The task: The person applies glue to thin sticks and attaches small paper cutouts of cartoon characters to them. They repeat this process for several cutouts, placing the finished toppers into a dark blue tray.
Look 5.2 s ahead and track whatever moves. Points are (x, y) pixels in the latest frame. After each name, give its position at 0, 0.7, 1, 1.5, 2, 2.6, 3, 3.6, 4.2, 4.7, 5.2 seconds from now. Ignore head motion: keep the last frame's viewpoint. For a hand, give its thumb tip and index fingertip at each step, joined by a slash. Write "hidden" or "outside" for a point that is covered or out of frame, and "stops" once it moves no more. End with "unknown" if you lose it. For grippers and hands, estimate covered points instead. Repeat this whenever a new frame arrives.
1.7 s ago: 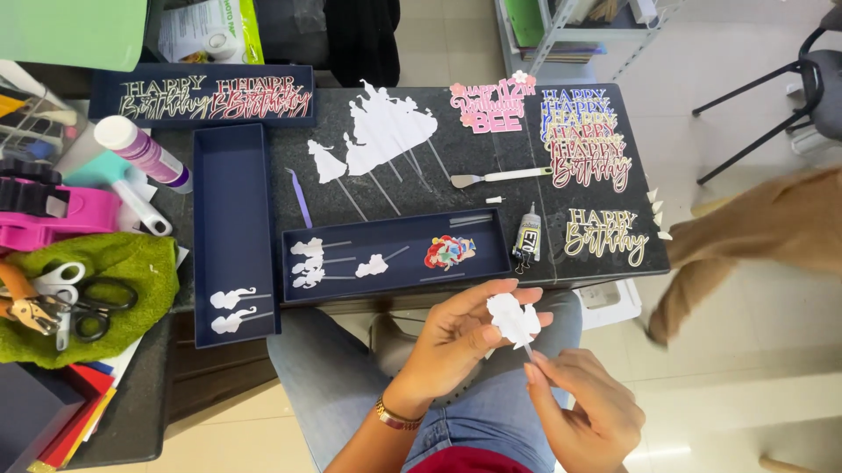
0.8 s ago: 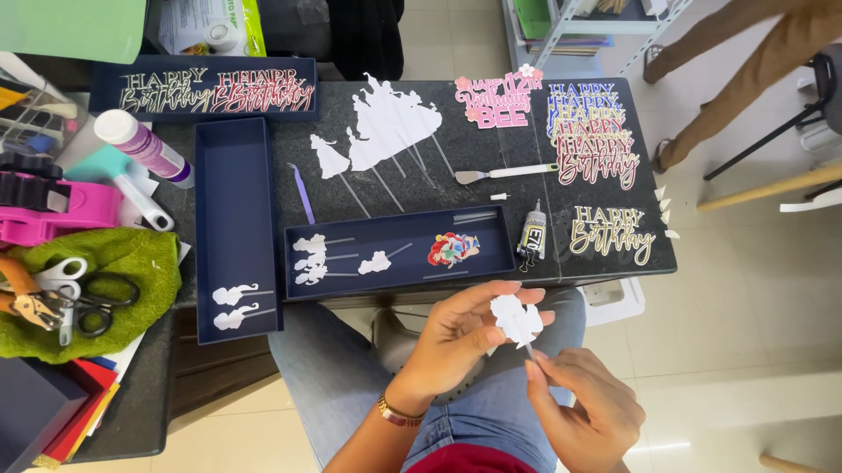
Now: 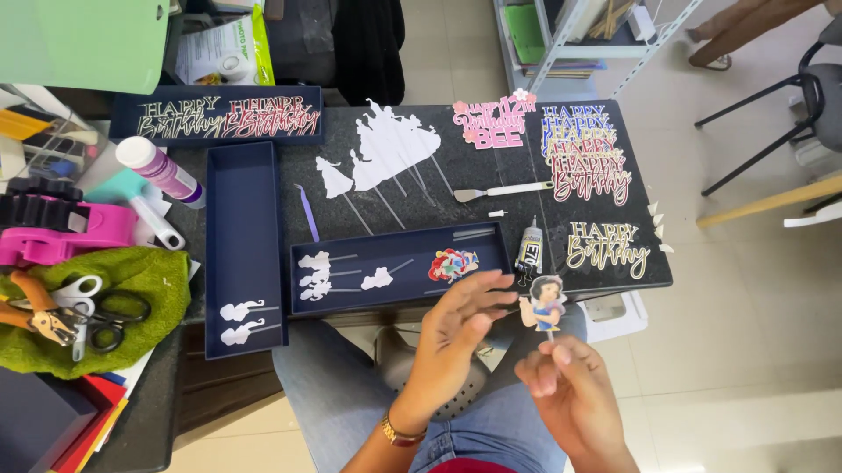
Snow White cutout topper on a stick: (543, 306) (536, 313) (518, 313) (516, 312) (516, 312) (514, 316) (511, 315) (501, 310) (502, 308) (551, 298) (579, 280)
left hand: (490, 323)/(500, 279) (502, 329)/(502, 285) (509, 324)/(526, 308) (506, 319)/(527, 314) (507, 320)/(527, 308) (516, 329)/(519, 306) (515, 326)/(517, 307) (507, 319)/(506, 299) (487, 313)/(499, 292) (470, 320)/(490, 290) (502, 313)/(507, 284)
right hand: (556, 353)/(543, 352) (544, 351)/(545, 343) (532, 347)/(540, 344) (531, 342)/(536, 342) (529, 345)/(536, 344) (527, 352)/(536, 349) (525, 350)/(533, 349) (517, 344)/(524, 340) (517, 341)/(521, 340) (545, 340)/(537, 337) (567, 323)/(552, 328)

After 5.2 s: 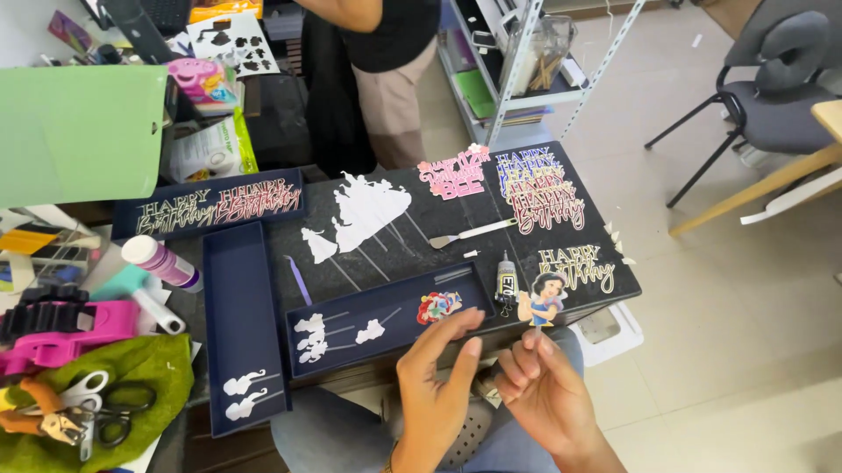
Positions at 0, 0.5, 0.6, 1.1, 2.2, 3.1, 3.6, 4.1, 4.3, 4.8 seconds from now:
Snow White cutout topper on a stick: (543, 301) (524, 308) (524, 308) (527, 313) (489, 319) (513, 275) (480, 256) (374, 277) (266, 334) (245, 357)
left hand: (475, 340)/(475, 313) (509, 325)/(504, 301) (509, 326)/(504, 301) (494, 323)/(490, 294) (479, 329)/(493, 322) (387, 372)/(392, 332) unknown
right hand: (541, 342)/(529, 348) (531, 350)/(517, 355) (531, 351)/(517, 355) (527, 356)/(515, 358) (511, 343)/(512, 340) (506, 316)/(496, 315) (478, 294)/(470, 302) (375, 307)/(366, 309) (283, 336)/(279, 334) (253, 349)/(252, 349)

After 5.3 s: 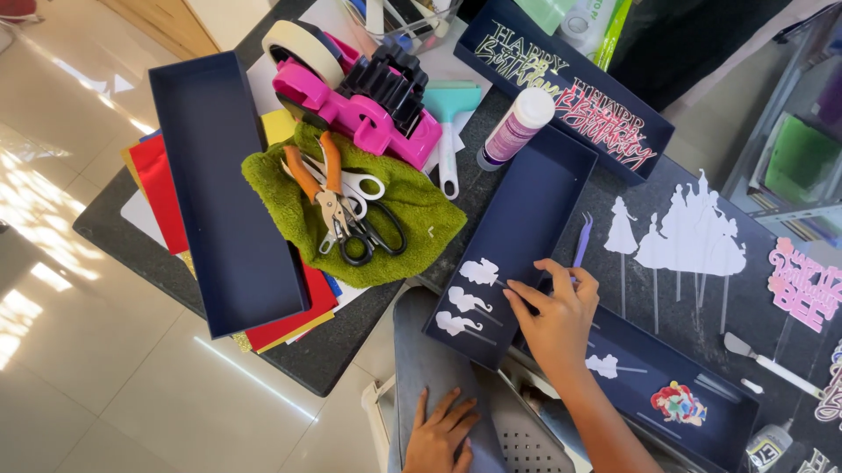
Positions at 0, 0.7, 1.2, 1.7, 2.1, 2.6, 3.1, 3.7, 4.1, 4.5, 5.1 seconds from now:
glue tube with black binder clip: (767, 448) (767, 448) (767, 448) (767, 448) (776, 454) outside outside outside outside outside outside
left hand: (471, 440)/(479, 417) (481, 447)/(492, 421) (696, 436)/(710, 427) (701, 403)/(711, 392) (703, 399)/(706, 396) (708, 408)/(710, 399) outside outside outside outside outside
right hand: (511, 289)/(512, 283) (691, 413)/(698, 428) outside outside outside/(814, 461) outside outside outside outside outside outside

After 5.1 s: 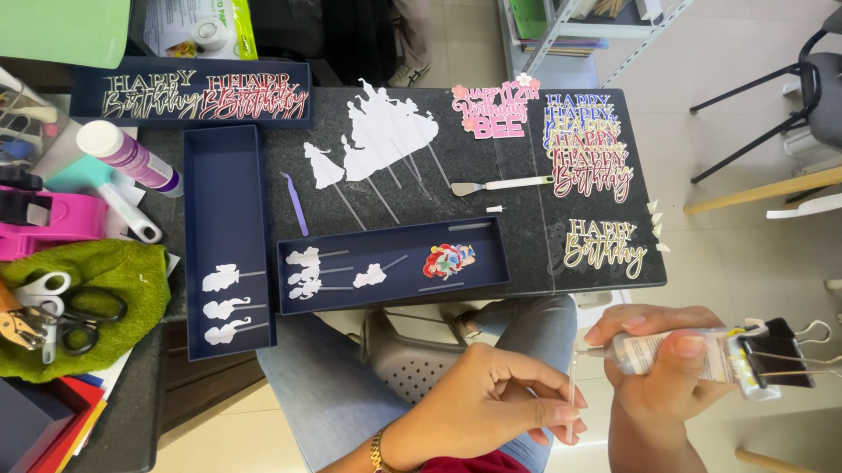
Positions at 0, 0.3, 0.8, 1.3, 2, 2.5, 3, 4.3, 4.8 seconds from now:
red-haired Ariel paper cutout: (443, 261) (443, 261) (443, 261) (443, 261) (443, 261) (443, 261) (443, 261) (489, 336) (470, 337)
glue tube with black binder clip: (675, 353) (677, 353) (677, 365) (672, 374) (537, 245) (525, 244) stops
thin clear plastic stick: (572, 389) (572, 389) (571, 390) (568, 390) (435, 359) (417, 344) (476, 345) (533, 311) (530, 359)
left hand: (574, 412)/(578, 415) (574, 414)/(577, 415) (571, 413)/(578, 415) (569, 412)/(575, 413) (442, 380)/(454, 371) (426, 358)/(437, 354) (464, 332)/(471, 314) (476, 338)/(478, 331) (468, 359)/(472, 313)
right hand: (692, 336)/(643, 338) (697, 334)/(648, 335) (698, 347)/(641, 341) (691, 362)/(632, 350) (542, 232)/(532, 217) (546, 241)/(522, 225) (489, 359)/(481, 362) (525, 331)/(516, 327) (515, 369)/(511, 361)

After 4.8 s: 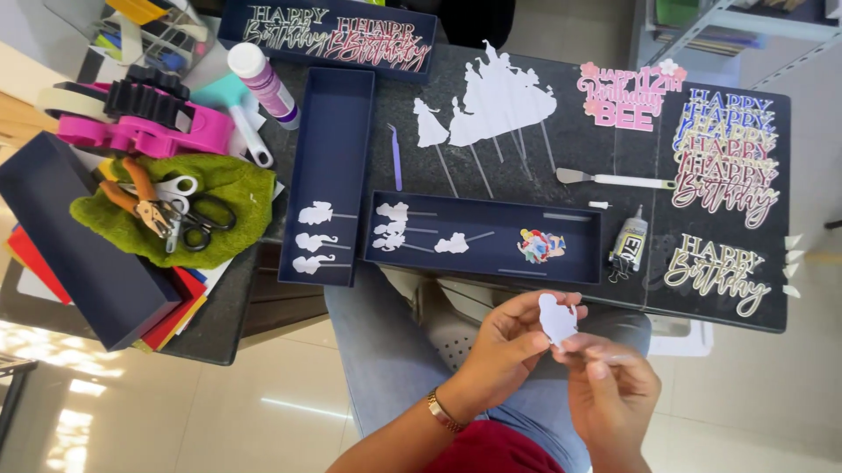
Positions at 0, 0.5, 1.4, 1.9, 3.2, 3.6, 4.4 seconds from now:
red-haired Ariel paper cutout: (556, 321) (540, 333) (542, 339) (608, 313) (572, 312) (563, 302) (556, 297)
thin clear plastic stick: (613, 360) (578, 360) (565, 371) (610, 344) (582, 341) (576, 332) (576, 328)
left hand: (551, 341)/(562, 298) (531, 361)/(553, 310) (532, 372)/(553, 317) (491, 334)/(553, 279) (554, 323)/(564, 270) (546, 310)/(561, 273) (538, 302)/(557, 267)
right hand: (594, 366)/(591, 357) (578, 382)/(583, 367) (569, 373)/(574, 368) (610, 362)/(592, 355) (579, 351)/(588, 343) (577, 340)/(584, 335) (575, 342)/(581, 337)

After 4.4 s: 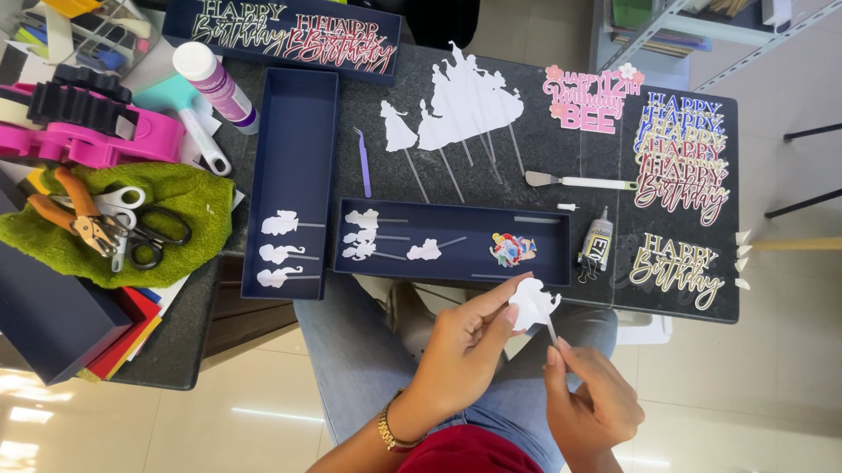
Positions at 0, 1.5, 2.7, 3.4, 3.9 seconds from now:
red-haired Ariel paper cutout: (533, 305) (534, 304) (599, 297) (569, 306) (573, 307)
thin clear plastic stick: (553, 335) (544, 334) (585, 332) (559, 340) (561, 341)
left hand: (515, 312)/(532, 275) (521, 315)/(535, 274) (507, 313)/(519, 273) (550, 317)/(545, 276) (552, 316)/(548, 278)
right hand: (552, 349)/(558, 344) (545, 346)/(551, 341) (586, 343)/(574, 347) (561, 353)/(547, 356) (563, 351)/(551, 353)

